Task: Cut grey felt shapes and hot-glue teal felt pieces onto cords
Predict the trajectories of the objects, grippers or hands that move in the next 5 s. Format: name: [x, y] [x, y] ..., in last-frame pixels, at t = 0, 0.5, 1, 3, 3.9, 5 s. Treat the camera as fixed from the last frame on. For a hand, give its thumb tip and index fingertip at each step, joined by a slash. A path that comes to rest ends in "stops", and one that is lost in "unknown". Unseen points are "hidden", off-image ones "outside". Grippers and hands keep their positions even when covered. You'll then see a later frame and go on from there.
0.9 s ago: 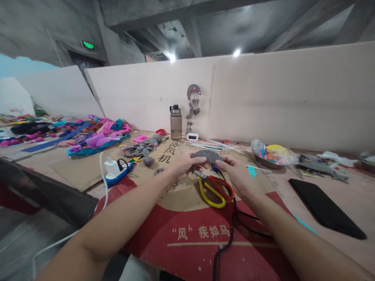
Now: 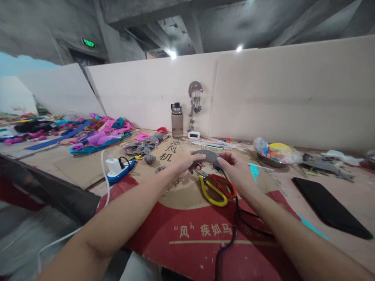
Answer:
grey felt crescent: [207, 155] [206, 156] [209, 159] [186, 136] [192, 142] [190, 144]
scissors with yellow and red handles: [210, 182] [210, 182] [210, 182] [221, 154] [214, 164] [214, 164]
left hand: [207, 156]/[207, 157] [208, 159]/[207, 159] [212, 162]/[210, 164] [183, 138]/[180, 138] [192, 145]/[191, 143] [191, 146]/[190, 144]
right hand: [218, 158]/[219, 157] [214, 164]/[214, 163] [218, 161]/[217, 163] [220, 168]/[221, 149] [221, 167]/[217, 161] [222, 168]/[218, 160]

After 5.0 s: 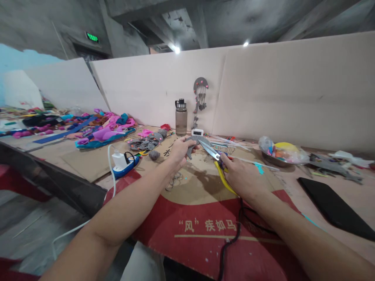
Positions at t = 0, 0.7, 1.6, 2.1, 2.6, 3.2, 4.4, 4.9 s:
grey felt crescent: [195, 140] [196, 143] [198, 144] [198, 144] [199, 143] [199, 140] [213, 148] [213, 142]
scissors with yellow and red handles: [219, 161] [219, 159] [219, 161] [219, 161] [219, 161] [220, 159] [242, 152] [242, 153]
left hand: [196, 142]/[195, 141] [201, 146]/[199, 141] [203, 149]/[205, 146] [203, 149]/[207, 141] [203, 148]/[206, 139] [199, 145]/[200, 139] [203, 136]/[208, 140] [209, 145]/[210, 145]
right hand: [226, 166]/[222, 157] [225, 165]/[223, 156] [226, 167]/[222, 159] [226, 166]/[223, 159] [228, 167]/[223, 160] [229, 167]/[220, 157] [226, 153]/[232, 147] [225, 154]/[232, 149]

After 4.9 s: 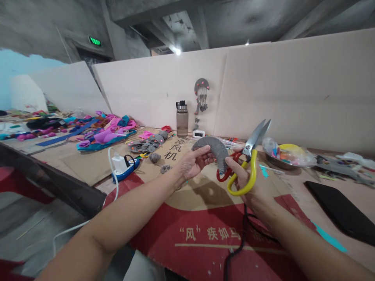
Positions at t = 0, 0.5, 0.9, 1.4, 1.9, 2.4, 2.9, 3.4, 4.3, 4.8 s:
grey felt crescent: [215, 145] [200, 140] [198, 138] [198, 139] [198, 139] [199, 140] [194, 136] [190, 134] [198, 135] [198, 138]
scissors with yellow and red handles: [246, 157] [227, 156] [224, 159] [225, 159] [225, 158] [225, 159] [229, 162] [226, 160] [227, 163] [226, 165]
left hand: [211, 148]/[211, 147] [205, 143]/[202, 143] [205, 143]/[203, 142] [201, 144]/[197, 143] [202, 143]/[199, 142] [203, 144]/[201, 143] [196, 139]/[193, 138] [194, 136]/[190, 138] [206, 146]/[203, 144] [205, 148]/[202, 146]
right hand: [228, 157]/[235, 152] [222, 162]/[225, 153] [232, 169]/[226, 155] [233, 166]/[228, 154] [231, 164]/[226, 154] [235, 166]/[228, 156] [235, 167]/[230, 160] [225, 164]/[225, 156] [233, 166]/[229, 157] [237, 169]/[230, 161]

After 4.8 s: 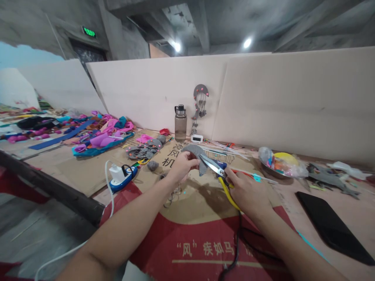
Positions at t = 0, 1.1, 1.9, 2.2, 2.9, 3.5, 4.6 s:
grey felt crescent: [196, 151] [191, 147] [191, 147] [192, 148] [214, 173] [218, 168] [193, 154]
scissors with yellow and red handles: [223, 176] [219, 177] [219, 178] [222, 177] [235, 167] [249, 173] [220, 180]
left hand: [203, 162]/[200, 159] [196, 153]/[192, 152] [197, 154]/[192, 152] [196, 155]/[192, 153] [210, 176]/[209, 177] [220, 175]/[219, 170] [193, 153]/[195, 149]
right hand: [233, 181]/[227, 172] [227, 182]/[221, 175] [229, 183]/[222, 176] [228, 182]/[222, 174] [223, 172]/[228, 164] [229, 173]/[239, 165] [221, 184]/[216, 176]

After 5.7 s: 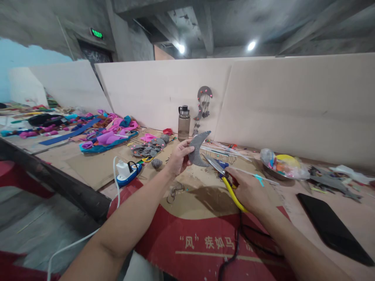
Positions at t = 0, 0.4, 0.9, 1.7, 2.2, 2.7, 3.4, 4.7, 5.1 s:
grey felt crescent: [196, 149] [197, 151] [197, 152] [196, 150] [198, 152] [199, 150] [202, 153] [195, 144] [208, 155]
scissors with yellow and red handles: [225, 177] [225, 177] [225, 176] [225, 174] [225, 175] [225, 175] [225, 174] [202, 200] [205, 203]
left hand: [196, 148]/[197, 143] [198, 150]/[200, 147] [198, 150]/[200, 148] [197, 149]/[200, 147] [199, 151]/[201, 148] [199, 151]/[202, 148] [202, 154]/[202, 150] [194, 151]/[192, 147] [204, 154]/[201, 156]
right hand: [228, 178]/[223, 172] [232, 180]/[223, 171] [232, 179]/[225, 171] [229, 177]/[225, 169] [234, 179]/[226, 172] [233, 179]/[226, 173] [233, 179]/[226, 174] [207, 203]/[203, 194] [220, 175]/[221, 171]

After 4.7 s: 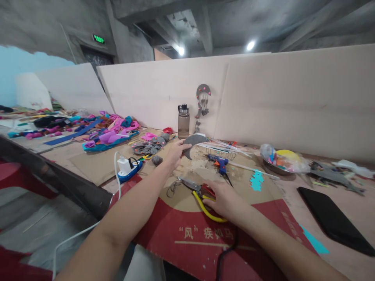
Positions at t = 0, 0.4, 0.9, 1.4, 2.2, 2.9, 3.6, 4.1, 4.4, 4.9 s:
grey felt crescent: [193, 140] [206, 149] [215, 161] [213, 159] [213, 157] [215, 157] [215, 155] [214, 154] [214, 157] [211, 158]
left hand: [192, 146]/[191, 143] [202, 148]/[199, 150] [212, 165]/[208, 165] [203, 152]/[204, 162] [205, 156]/[203, 161] [208, 156]/[206, 160] [208, 155]/[206, 159] [206, 153]/[205, 159] [207, 154]/[205, 160] [203, 151]/[210, 150]
right hand: [206, 197]/[202, 188] [218, 168]/[220, 165] [219, 168]/[219, 175] [218, 169]/[220, 174] [222, 169]/[217, 172] [226, 166]/[223, 173] [227, 161]/[225, 172] [228, 159]/[224, 170] [226, 161]/[227, 172] [220, 168]/[222, 166]

